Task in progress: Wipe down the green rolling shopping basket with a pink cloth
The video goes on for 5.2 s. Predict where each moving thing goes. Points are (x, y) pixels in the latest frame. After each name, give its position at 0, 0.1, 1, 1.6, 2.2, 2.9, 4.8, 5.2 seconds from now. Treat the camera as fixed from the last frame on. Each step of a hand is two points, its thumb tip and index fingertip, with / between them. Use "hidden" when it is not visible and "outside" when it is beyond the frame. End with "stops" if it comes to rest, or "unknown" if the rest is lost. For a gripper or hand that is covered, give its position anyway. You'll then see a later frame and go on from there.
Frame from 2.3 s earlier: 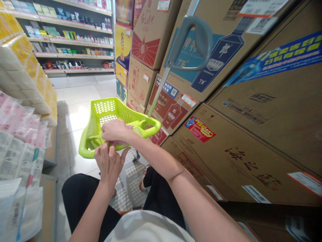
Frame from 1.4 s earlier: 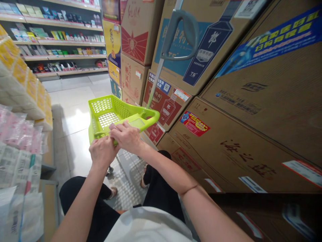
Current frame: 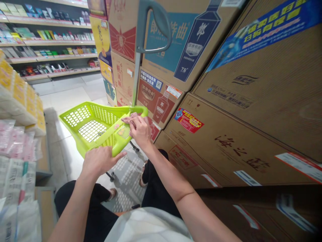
green rolling shopping basket: (103, 126) (100, 126) (84, 126) (78, 127) (81, 123) (82, 122) (79, 121) (79, 127)
pink cloth: (129, 119) (125, 121) (109, 128) (111, 120) (109, 117) (110, 116) (95, 128) (114, 113)
left hand: (125, 151)/(109, 158) (124, 149)/(109, 156) (114, 143)/(101, 148) (111, 145)/(98, 146) (111, 137)/(101, 136) (110, 140)/(100, 140) (101, 139)/(91, 139) (107, 148)/(98, 146)
right hand: (129, 121)/(129, 122) (124, 124)/(124, 125) (109, 133)/(109, 133) (111, 123)/(110, 123) (107, 121)/(106, 121) (109, 119)/(107, 120) (99, 130)/(94, 130) (115, 114)/(113, 117)

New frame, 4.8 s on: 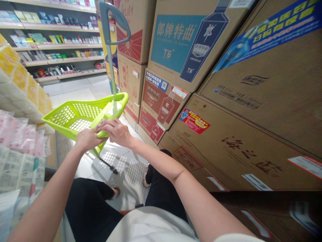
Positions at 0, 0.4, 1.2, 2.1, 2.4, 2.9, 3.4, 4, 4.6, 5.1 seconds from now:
green rolling shopping basket: (87, 119) (88, 125) (88, 125) (88, 125) (88, 125) (88, 126) (88, 125) (88, 125) (90, 126) (91, 129)
pink cloth: (102, 126) (120, 111) (118, 122) (101, 135) (116, 133) (119, 142) (109, 145) (114, 144) (114, 145) (124, 115)
left hand: (108, 136)/(98, 136) (113, 145)/(104, 143) (109, 143)/(100, 126) unknown
right hand: (106, 128)/(102, 128) (121, 113)/(119, 116) (120, 126)/(115, 126) (101, 146)/(99, 143) (118, 139)/(112, 135) (105, 146)/(102, 140) (97, 154)/(92, 147) (112, 150)/(109, 145) (114, 151)/(107, 149) (125, 120)/(121, 119)

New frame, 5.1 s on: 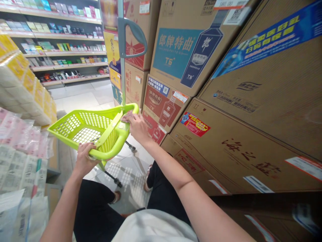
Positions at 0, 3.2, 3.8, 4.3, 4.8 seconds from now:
pink cloth: (128, 118) (120, 122) (115, 153) (108, 191) (117, 187)
left hand: (101, 156)/(95, 150) (121, 162)/(113, 154) (107, 161)/(97, 143) (113, 188)/(110, 183) (121, 184)/(118, 178)
right hand: (129, 123)/(125, 122) (110, 126)/(117, 130) unknown

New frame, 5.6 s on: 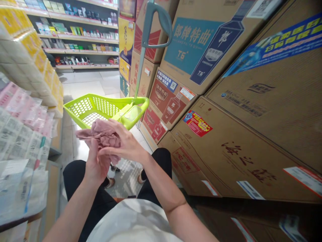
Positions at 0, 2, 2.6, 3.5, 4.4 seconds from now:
pink cloth: (102, 136) (138, 146) (134, 154) (151, 114) (131, 110)
left hand: (93, 138)/(106, 133) (135, 152)/(134, 151) (134, 161)/(127, 154) (119, 131)/(115, 131) (114, 132)/(110, 140)
right hand: (98, 144)/(99, 117) (143, 140)/(139, 137) (134, 156)/(140, 144) (144, 117)/(147, 105) (126, 111)/(123, 106)

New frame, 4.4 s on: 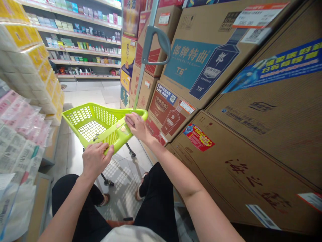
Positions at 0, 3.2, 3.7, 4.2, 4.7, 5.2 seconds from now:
pink cloth: (130, 122) (139, 120) (142, 113) (138, 116) (143, 113) (142, 111)
right hand: (125, 123)/(122, 118) (141, 125)/(135, 119) (143, 114)/(139, 114) (141, 117)/(136, 118) (144, 113)/(140, 114) (144, 112)/(141, 113)

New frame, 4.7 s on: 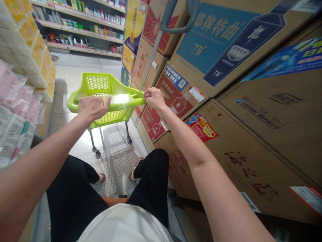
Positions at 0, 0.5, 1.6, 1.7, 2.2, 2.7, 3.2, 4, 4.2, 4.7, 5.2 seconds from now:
green rolling shopping basket: (107, 101) (105, 100) (105, 100) (104, 101) (104, 101) (104, 101) (102, 102) (104, 102) (105, 104) (101, 105) (102, 106)
pink cloth: (147, 95) (146, 94) (147, 79) (147, 77) (148, 74) (156, 51) (145, 86) (124, 107) (136, 103) (129, 106) (133, 117)
left hand: (113, 99)/(100, 106) (113, 106)/(97, 106) (114, 108)/(97, 111) (114, 108)/(97, 111) (113, 108)/(96, 111) (112, 109)/(96, 111) (111, 110)/(94, 111) (121, 107)/(103, 110) (124, 115)/(107, 112) (112, 110)/(104, 124) (122, 113)/(116, 126)

